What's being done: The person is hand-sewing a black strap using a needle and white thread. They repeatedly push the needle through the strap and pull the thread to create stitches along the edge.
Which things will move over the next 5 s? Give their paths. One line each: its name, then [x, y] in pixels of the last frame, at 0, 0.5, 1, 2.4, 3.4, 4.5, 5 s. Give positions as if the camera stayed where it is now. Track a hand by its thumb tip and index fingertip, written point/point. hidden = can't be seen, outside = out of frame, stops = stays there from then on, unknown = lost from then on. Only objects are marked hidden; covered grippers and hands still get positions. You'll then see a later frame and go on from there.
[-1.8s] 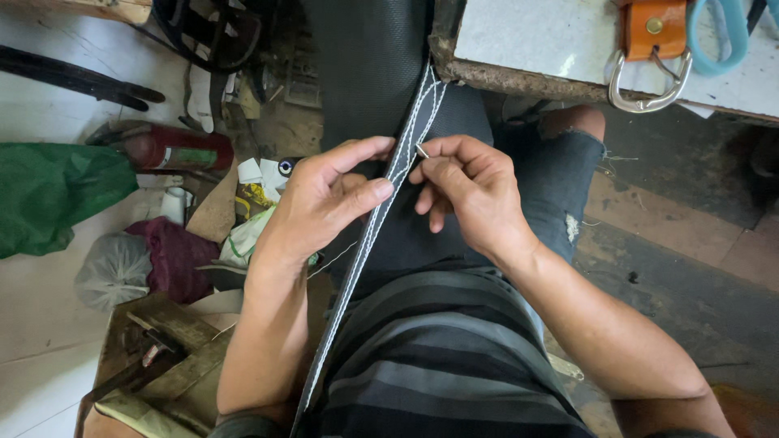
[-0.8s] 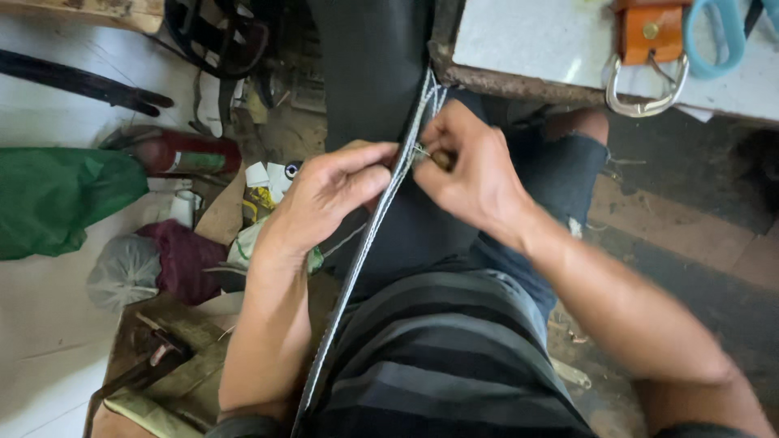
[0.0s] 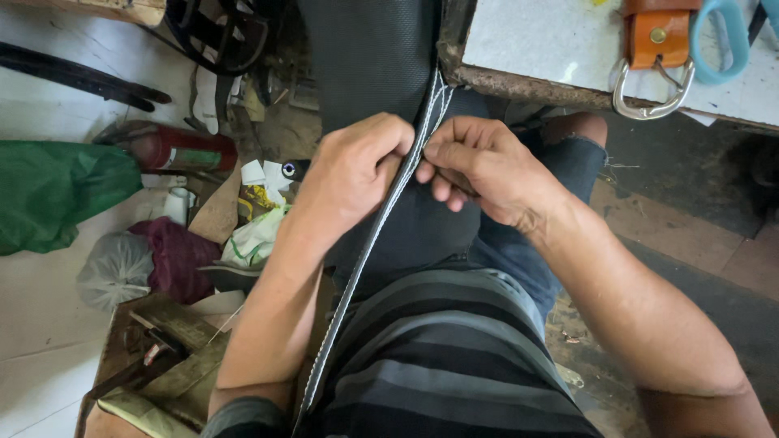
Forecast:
white thread: [231, 321] [317, 270] [344, 248] [344, 224] hidden [336, 258] [339, 251]
left hand: [402, 147]/[404, 160] [396, 162]/[406, 143] [386, 188]/[393, 152] [366, 166]/[378, 158] [403, 164]/[408, 140] [385, 203]/[389, 157] [388, 210]/[392, 157]
right hand: [428, 151]/[424, 158] [431, 150]/[430, 147] [431, 173]/[423, 161] [422, 151]/[419, 160] [434, 152]/[432, 146] [428, 173]/[418, 162] [425, 161]/[413, 160]

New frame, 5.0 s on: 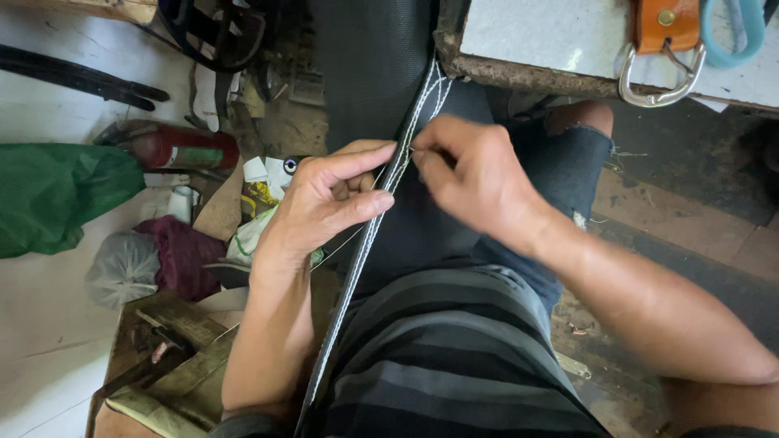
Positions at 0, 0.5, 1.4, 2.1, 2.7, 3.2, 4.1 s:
black strap with white stitching: [375, 219] [368, 221] [369, 221] [365, 212] [358, 195] [350, 202] [353, 200]
sewing awl needle: [416, 151] [412, 144] [416, 145] [409, 144] [397, 140] [391, 145] [403, 150]
white thread: [338, 247] [339, 236] [321, 242] [290, 228] [361, 136] [354, 138] hidden
left hand: [387, 204]/[391, 149] [378, 205]/[381, 151] [387, 202]/[393, 146] [321, 167]/[335, 162] [337, 141]/[338, 155] [328, 138]/[333, 154] [350, 146]/[353, 159]
right hand: [424, 153]/[413, 151] [415, 147]/[410, 145] [423, 136]/[435, 155] [412, 146]/[416, 163] [397, 142]/[406, 157] [389, 148]/[392, 157] [405, 155]/[406, 163]

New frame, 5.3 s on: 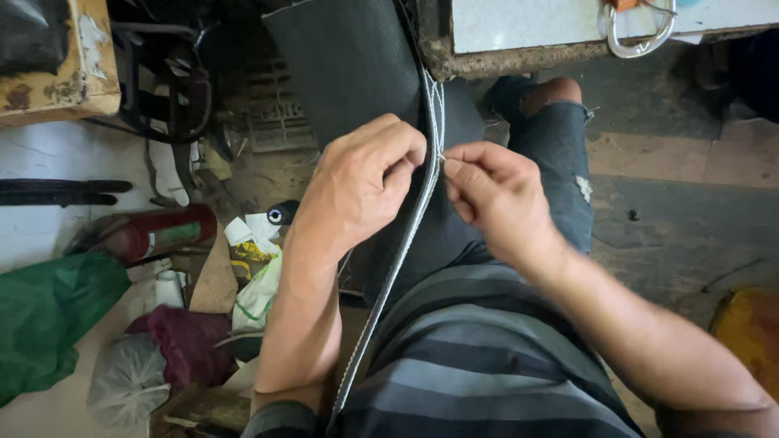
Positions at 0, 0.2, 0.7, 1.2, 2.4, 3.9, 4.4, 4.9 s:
black strap with white stitching: [415, 221] [416, 224] [415, 219] [412, 217] [398, 219] [396, 218] [399, 218] [403, 216]
sewing awl needle: [443, 158] [446, 158] [448, 152] [440, 160] [428, 165] [437, 151] [447, 133] [428, 178]
white thread: [346, 260] [350, 260] [367, 258] [372, 255] [364, 271] [361, 270] [366, 264] [394, 168]
left hand: [400, 153]/[411, 167] [410, 165]/[419, 160] [413, 175]/[426, 154] [412, 176]/[428, 161] [411, 175]/[408, 139] [407, 175]/[404, 145] [394, 169]/[392, 144] [379, 165]/[378, 155]
right hand: [448, 165]/[442, 165] [452, 164]/[448, 165] [454, 155]/[450, 156] [445, 165]/[442, 159] [433, 167]/[429, 170] [441, 157]/[435, 147] [454, 139]/[446, 130] [431, 186]/[424, 183]

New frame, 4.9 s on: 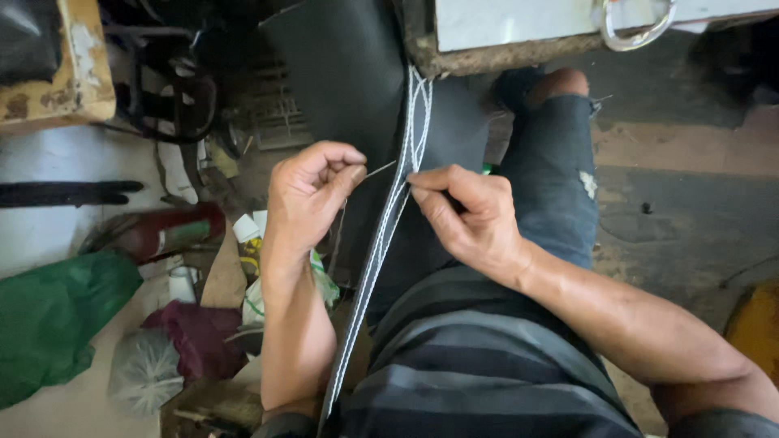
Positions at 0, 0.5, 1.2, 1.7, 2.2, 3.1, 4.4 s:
black strap with white stitching: [388, 219] [390, 219] [384, 229] [378, 232] [378, 232] [371, 237] [382, 230]
sewing awl needle: [411, 180] [427, 146] [457, 154] [424, 159] [426, 164] [402, 157] [398, 160]
white thread: [379, 170] [384, 174] [428, 161] [416, 160] [415, 163] [386, 158] [392, 157]
left hand: [364, 167]/[362, 157] [372, 175]/[370, 165] [385, 211]/[388, 167] [385, 215]/[389, 168] [380, 212]/[388, 167] [390, 223]/[392, 168] [386, 181]/[393, 152]
right hand: [415, 188]/[407, 186] [434, 153]/[426, 147] [460, 167]/[464, 156] [432, 167]/[431, 159] [435, 171]/[429, 167] [410, 157]/[409, 156] [402, 165]/[409, 170]

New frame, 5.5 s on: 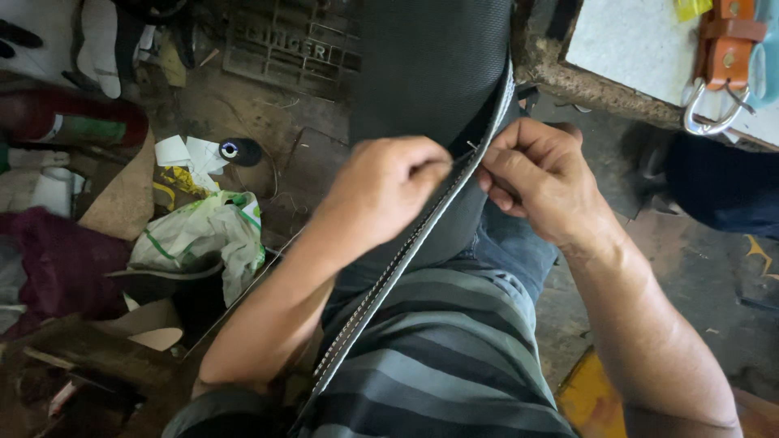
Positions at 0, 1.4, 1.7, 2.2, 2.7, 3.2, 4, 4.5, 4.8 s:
black strap with white stitching: [433, 217] [448, 216] [458, 209] [457, 210] [450, 215] [445, 211] [442, 212] [438, 213] [425, 212]
sewing awl needle: [477, 150] [501, 153] [500, 187] [506, 193] [518, 165] [505, 166] [493, 158] [491, 159] [487, 154]
white thread: [262, 270] [385, 246] [398, 242] [512, 172] [512, 158] [498, 159] [486, 155] [480, 152] [434, 121]
left hand: [445, 170]/[454, 172] [462, 155]/[482, 150] [470, 157]/[495, 157] [456, 173]/[462, 159] [466, 202]/[473, 159] [462, 199]/[475, 153] [460, 206]/[476, 152] [456, 171]/[468, 144] [396, 111]/[408, 110]
right hand: [484, 148]/[489, 169] [504, 159]/[503, 154] [496, 198]/[499, 193] [506, 210]/[507, 203] [511, 176]/[519, 171] [504, 172]/[505, 169] [500, 161]/[492, 153] [494, 167]/[496, 153] [489, 165]/[493, 147]

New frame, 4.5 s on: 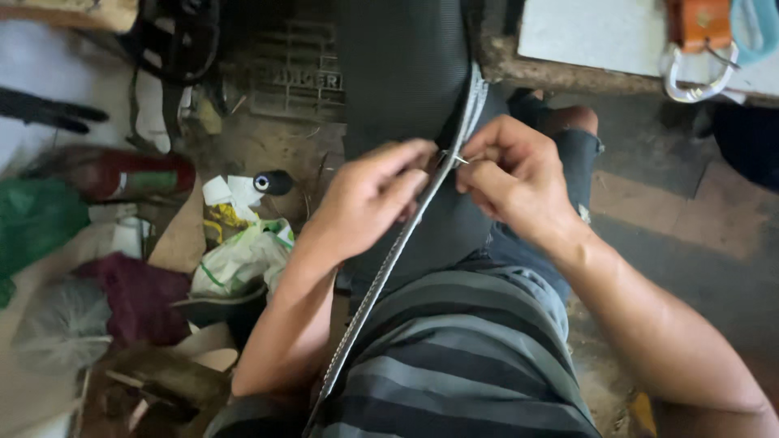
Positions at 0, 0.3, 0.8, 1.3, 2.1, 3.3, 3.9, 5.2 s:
black strap with white stitching: [415, 217] [407, 218] [410, 219] [406, 222] [410, 222] [405, 218] [400, 214] [423, 209]
sewing awl needle: [461, 159] [456, 155] [452, 155] [448, 153] [450, 156] [442, 151] [440, 150] [483, 149]
white thread: [443, 155] [394, 133] [431, 168] [383, 154] [408, 181] [432, 153] [423, 144] [462, 154]
left hand: [421, 175]/[432, 148] [357, 130]/[368, 127] [415, 178]/[427, 176] [315, 159]/[316, 153] [309, 127]/[294, 129] [426, 164]/[433, 167] [417, 148]/[418, 147] [434, 196]/[438, 162]
right hand: [466, 166]/[465, 153] [461, 165]/[461, 147] [461, 158]/[458, 162] [455, 152]/[457, 163] [459, 158]/[458, 170] [446, 154]/[453, 170] [447, 159]/[449, 168] [481, 168]/[479, 149]

